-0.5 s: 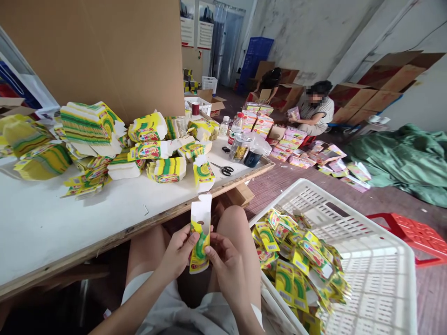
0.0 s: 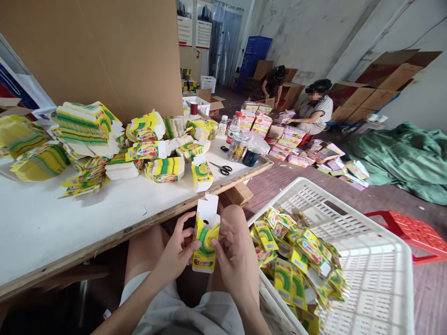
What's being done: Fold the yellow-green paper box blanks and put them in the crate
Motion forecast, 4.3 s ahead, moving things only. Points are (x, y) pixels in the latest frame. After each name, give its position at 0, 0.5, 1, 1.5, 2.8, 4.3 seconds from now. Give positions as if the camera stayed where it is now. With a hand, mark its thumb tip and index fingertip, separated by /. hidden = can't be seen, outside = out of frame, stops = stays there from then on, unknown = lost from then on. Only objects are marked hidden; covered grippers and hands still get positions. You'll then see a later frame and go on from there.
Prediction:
yellow-green paper box blank: (205, 238) (208, 260) (205, 253) (204, 254) hidden hidden
yellow-green paper box blank: (201, 171) (201, 171) (201, 171) (201, 171) (205, 172) (197, 239)
left hand: (202, 239)/(195, 215) (207, 257)/(204, 236) (204, 249)/(207, 229) (203, 251)/(206, 227) (198, 185)/(204, 179) (196, 228)/(204, 228)
right hand: (213, 239)/(218, 223) (218, 236)/(215, 244) (215, 239)/(211, 226) (208, 243)/(211, 226) (238, 239)/(234, 235) (203, 243)/(202, 244)

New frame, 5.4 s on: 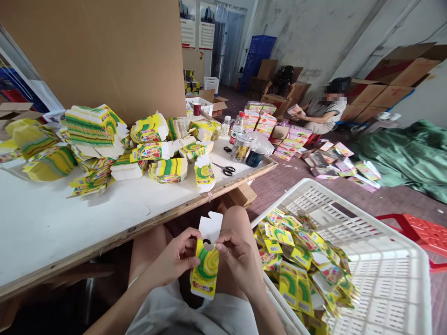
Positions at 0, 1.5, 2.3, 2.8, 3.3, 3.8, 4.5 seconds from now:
yellow-green paper box blank: (206, 262) (214, 253) hidden hidden hidden hidden hidden
yellow-green paper box blank: (204, 172) (204, 172) (227, 219) (205, 240) (205, 239) (207, 250) (208, 255)
left hand: (204, 260)/(202, 240) (213, 248)/(215, 229) (207, 247)/(220, 238) (200, 232)/(215, 226) (202, 228)/(209, 228) (204, 245)/(205, 227) (207, 249)/(210, 230)
right hand: (218, 242)/(216, 243) (223, 236)/(222, 233) (237, 227)/(228, 226) (213, 240)/(212, 238) (211, 242)/(210, 247) (217, 242)/(215, 228) (214, 245)/(213, 229)

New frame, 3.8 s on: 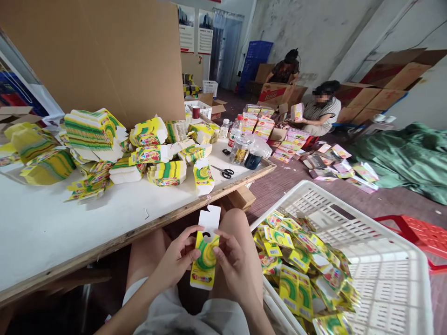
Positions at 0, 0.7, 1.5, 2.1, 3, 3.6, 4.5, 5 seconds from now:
yellow-green paper box blank: (203, 174) (203, 174) (203, 174) (203, 177) (202, 239) (202, 241) (207, 265) (204, 260)
left hand: (203, 249)/(203, 230) (206, 253)/(209, 234) (206, 252)/(206, 232) (202, 189)/(206, 185) (195, 230)/(210, 221) (200, 230)/(206, 232) (204, 257)/(202, 227) (203, 253)/(207, 233)

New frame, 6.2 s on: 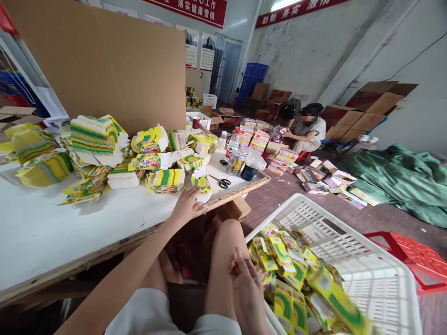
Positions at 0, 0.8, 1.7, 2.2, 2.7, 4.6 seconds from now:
yellow-green paper box blank: (201, 184) (213, 222) (203, 244) (207, 254) (211, 271) hidden
left hand: (202, 200)/(204, 190) (197, 243)/(210, 236) (200, 242)/(206, 240) (199, 251)/(195, 229) (206, 266)/(203, 236) (197, 199)/(203, 196)
right hand: (242, 252)/(240, 250) (227, 243)/(217, 241) (208, 254)/(206, 256) (214, 253)/(216, 235) (220, 250)/(218, 240) (238, 248)/(227, 246)

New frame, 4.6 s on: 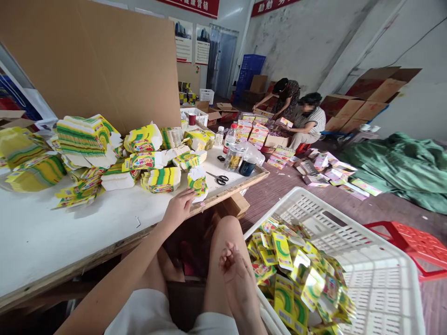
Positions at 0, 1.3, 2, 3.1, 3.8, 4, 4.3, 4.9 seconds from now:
yellow-green paper box blank: (198, 184) (195, 250) (198, 254) (195, 273) (198, 273) (203, 271) (219, 269) (309, 289)
left hand: (192, 198)/(199, 194) (192, 246)/(206, 237) (193, 251)/(190, 228) (192, 265)/(197, 241) (199, 264)/(202, 241) (204, 266)/(209, 242) (214, 258)/(220, 236) (190, 217)/(199, 209)
right hand: (234, 246)/(224, 245) (203, 253)/(202, 247) (206, 253)/(209, 233) (202, 260)/(200, 239) (209, 252)/(206, 240) (212, 253)/(212, 248) (239, 250)/(240, 247) (236, 246)/(224, 241)

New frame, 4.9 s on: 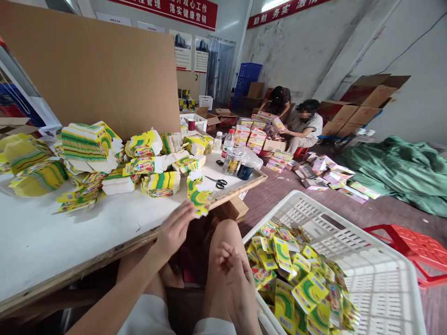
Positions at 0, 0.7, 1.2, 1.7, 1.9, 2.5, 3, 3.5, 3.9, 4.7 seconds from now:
yellow-green paper box blank: (198, 195) (194, 255) (197, 254) (196, 284) (198, 285) (196, 277) (194, 275) (192, 278) (194, 279) hidden
yellow-green paper box blank: hidden (195, 186) (195, 186) (195, 186) (195, 186) (195, 186) (195, 186) (195, 186) (195, 186) (203, 199)
left hand: (189, 220)/(198, 212) (189, 248)/(206, 246) (196, 246)/(197, 241) (196, 271)/(197, 253) (197, 275)/(200, 242) (197, 264)/(201, 244) (196, 264)/(199, 244) (196, 263)/(198, 244) (199, 266)/(201, 248) (189, 220)/(198, 212)
right hand: (234, 248)/(223, 244) (205, 258)/(206, 253) (202, 257)/(204, 263) (211, 258)/(207, 262) (213, 256)/(213, 250) (204, 259)/(204, 243) (202, 259)/(203, 243) (201, 260)/(203, 243) (205, 257)/(202, 247) (228, 242)/(221, 240)

